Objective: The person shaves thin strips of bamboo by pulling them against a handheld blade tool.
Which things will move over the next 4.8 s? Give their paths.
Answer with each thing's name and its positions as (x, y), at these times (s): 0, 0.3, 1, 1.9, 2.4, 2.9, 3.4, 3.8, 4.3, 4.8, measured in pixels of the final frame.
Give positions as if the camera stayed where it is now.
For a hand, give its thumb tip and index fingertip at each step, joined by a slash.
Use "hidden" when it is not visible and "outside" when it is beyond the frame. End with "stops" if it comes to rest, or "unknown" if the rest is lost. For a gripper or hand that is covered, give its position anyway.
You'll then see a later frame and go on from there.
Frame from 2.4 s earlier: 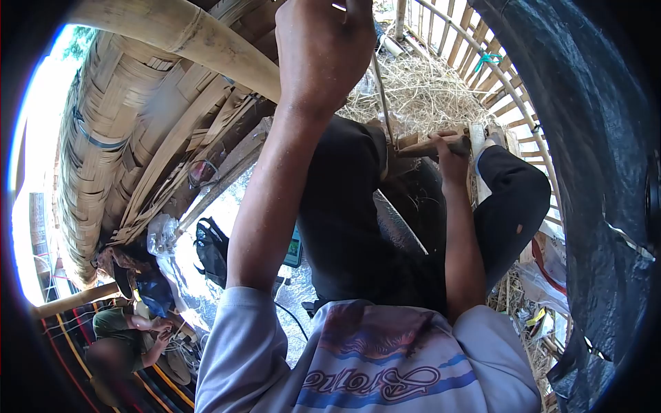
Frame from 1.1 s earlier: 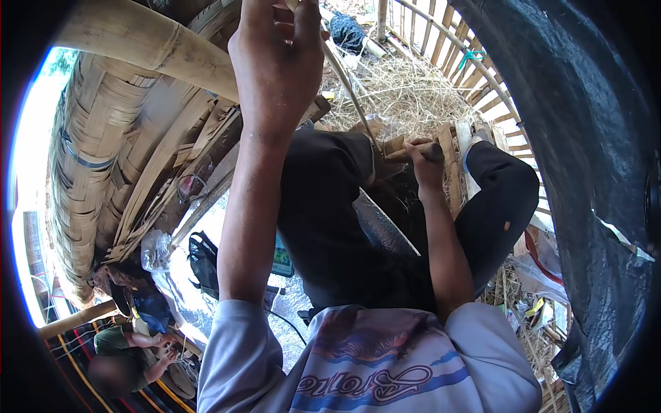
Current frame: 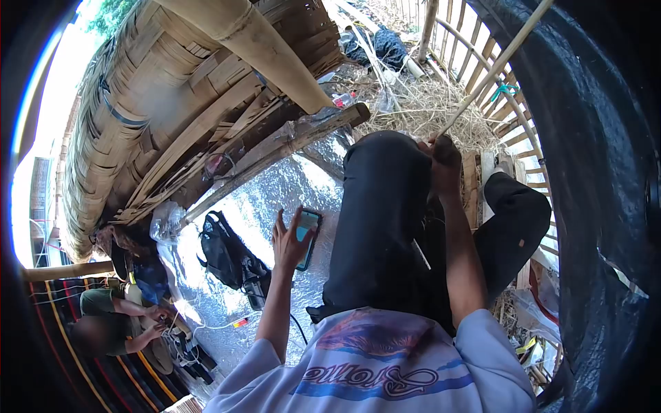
thin bamboo strip: (496, 67) (500, 76) (509, 82) (512, 88) (511, 92) (515, 94) (515, 95) (490, 84) (425, 83) (384, 75)
wooden-handled knife: (442, 151) (443, 152) (444, 155) (445, 156) (443, 157) (446, 156) (447, 157) (442, 153) (423, 145) (449, 168)
left hand: (312, 230)/(299, 209) (314, 238)/(302, 219) (313, 233)/(302, 217) (306, 234)/(296, 219) (292, 240)/(296, 227) (296, 236)/(298, 223) (299, 236)/(299, 221) (271, 184)/(270, 171) outside/(472, 7) outside/(359, 12)
right hand: (420, 145)/(425, 145) (422, 147)/(428, 146) (422, 152)/(429, 148) (424, 150)/(432, 146) (427, 154)/(427, 150) (427, 155)/(429, 148) (426, 154)/(429, 148) (421, 150)/(427, 146) (409, 150)/(417, 142) (460, 142)/(464, 149)

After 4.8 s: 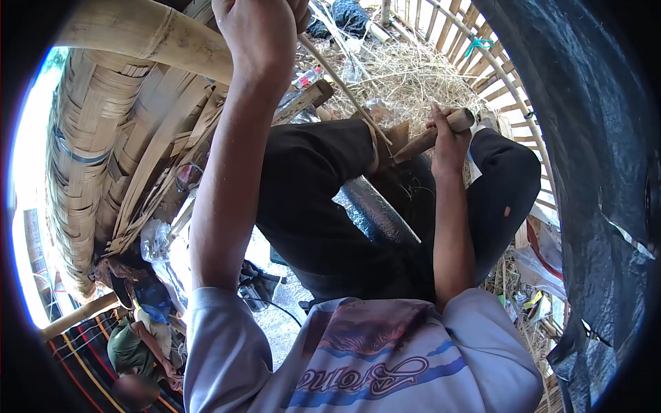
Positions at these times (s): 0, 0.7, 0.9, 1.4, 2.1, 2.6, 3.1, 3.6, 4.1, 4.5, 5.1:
thin bamboo strip: (315, 54) (329, 52) (329, 52) (340, 69) (345, 77) (350, 65) (347, 53) (353, 58) (341, 37) (316, 36) (345, 45)
wooden-handled knife: (426, 139) (412, 145) (426, 147) (424, 138) (419, 141) (413, 145) (411, 144) (416, 141) (421, 141) (431, 139) (424, 144)
right hand: (434, 108)/(440, 116) (417, 119)/(425, 125) (432, 114)/(441, 120) (438, 111)/(450, 115) (430, 118)/(442, 122) (414, 126)/(426, 129) (410, 128)/(420, 131) (412, 132)/(418, 132) (423, 130)/(429, 131) (439, 125)/(444, 126) (423, 132)/(428, 130)

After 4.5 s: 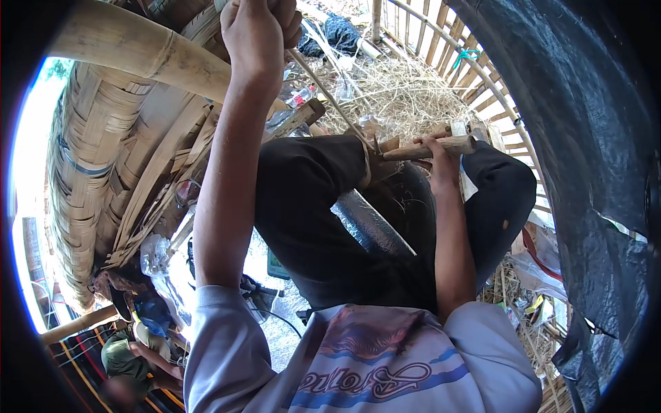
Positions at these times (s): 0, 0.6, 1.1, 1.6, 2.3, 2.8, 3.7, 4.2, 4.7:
thin bamboo strip: (299, 62) (323, 70) (331, 76) (329, 81) (334, 74) (332, 72) (331, 69) (336, 70) (330, 68)
left hand: outside/(266, 5) outside/(287, 6) outside outside outside outside outside outside outside
right hand: (424, 137)/(429, 138) (409, 144)/(414, 143) (395, 151)/(402, 149) (399, 149)/(406, 146) (392, 153)/(400, 150) (391, 155)/(399, 151) (406, 149)/(413, 144) (406, 149)/(414, 145) (403, 150)/(408, 144)

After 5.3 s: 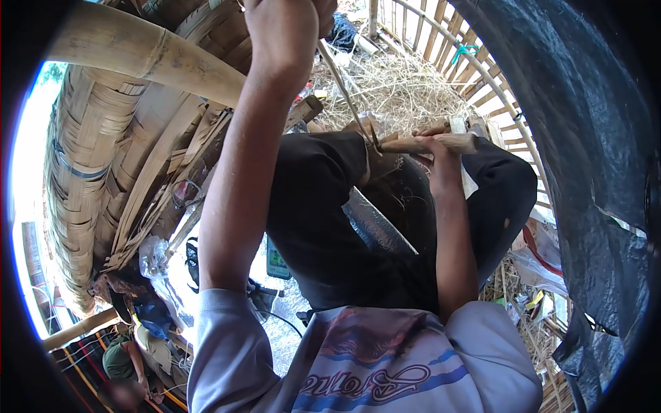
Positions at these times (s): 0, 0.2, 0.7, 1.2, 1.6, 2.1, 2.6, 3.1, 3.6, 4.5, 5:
thin bamboo strip: (328, 60) (329, 51) (321, 46) (303, 50) (305, 43) (294, 16) outside outside outside outside (347, 12)
wooden-handled knife: (415, 146) (410, 152) (412, 150) (409, 154) (410, 149) (413, 147) (449, 147) (423, 148) (437, 140) (464, 153) (451, 141)
left hand: outside outside outside outside/(265, 0) outside outside/(273, 2) outside outside outside outside (368, 37)/(362, 37)
right hand: (420, 139)/(425, 135) (399, 147)/(403, 144) (407, 143)/(413, 140) (397, 149)/(401, 147) (396, 146)/(402, 143) (396, 148)/(404, 145) (483, 174)/(491, 170) (418, 156)/(433, 152) (438, 153)/(452, 150) (481, 167)/(487, 161) (468, 141)/(472, 138)

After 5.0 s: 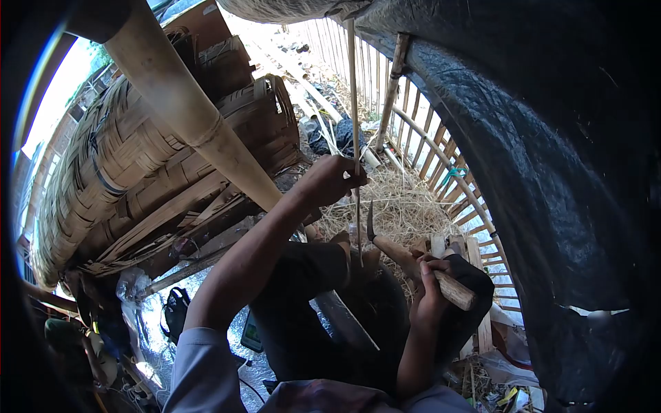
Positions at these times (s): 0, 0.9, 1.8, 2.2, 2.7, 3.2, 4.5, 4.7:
thin bamboo strip: (356, 155) (359, 168) (360, 178) (360, 179) (371, 185) (360, 184) stops
wooden-handled knife: (411, 265) (392, 272) (395, 275) (404, 271) (400, 277) (391, 274) (383, 278) (381, 279)
left hand: (366, 180)/(362, 177) (364, 182)/(353, 178) (373, 192)/(355, 188) (370, 197)/(352, 192) (377, 206)/(357, 198) (366, 202)/(349, 194) stops
right hand: (425, 266)/(428, 264) (397, 268)/(401, 268) (401, 270)/(405, 270) (424, 273)/(426, 270) (411, 276)/(415, 274) (401, 274)/(405, 272) (381, 273)/(386, 271) (381, 273)/(387, 272)

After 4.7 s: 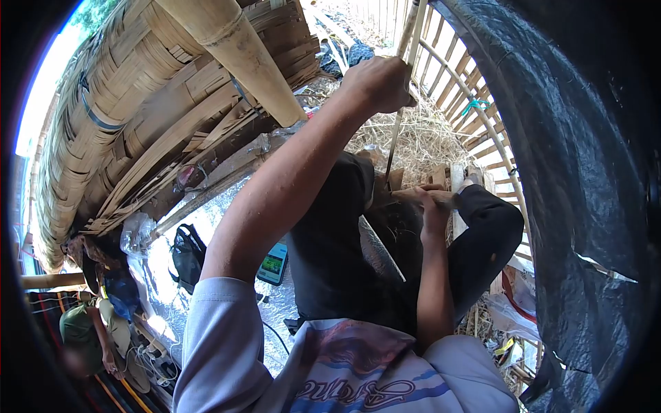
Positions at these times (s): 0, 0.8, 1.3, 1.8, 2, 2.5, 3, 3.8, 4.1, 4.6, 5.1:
thin bamboo strip: (406, 85) (396, 81) (400, 83) (393, 83) (376, 77) (373, 76) (401, 80) (403, 77) (406, 84) stops
wooden-handled knife: (417, 196) (414, 197) (414, 200) (411, 201) (418, 192) (427, 186) (437, 188) (435, 186) (432, 189) stops
left hand: (412, 104)/(393, 91) (406, 97)/(388, 94) (411, 100)/(388, 95) (401, 98)/(379, 94) (386, 91)/(367, 88) (378, 91)/(373, 86) (399, 101)/(398, 96) (392, 96)/(401, 94) (402, 101)/(404, 95) (394, 96)/(402, 96) (394, 98)/(404, 97)
right hand: (418, 190)/(424, 189) (421, 190)/(425, 191) (416, 192)/(419, 194) (413, 193)/(416, 194) (429, 188)/(432, 187) (448, 185)/(448, 184) (459, 187)/(459, 185) (459, 188)/(460, 184) (451, 189)/(454, 186) (448, 188)/(449, 187) (454, 190)/(455, 190)

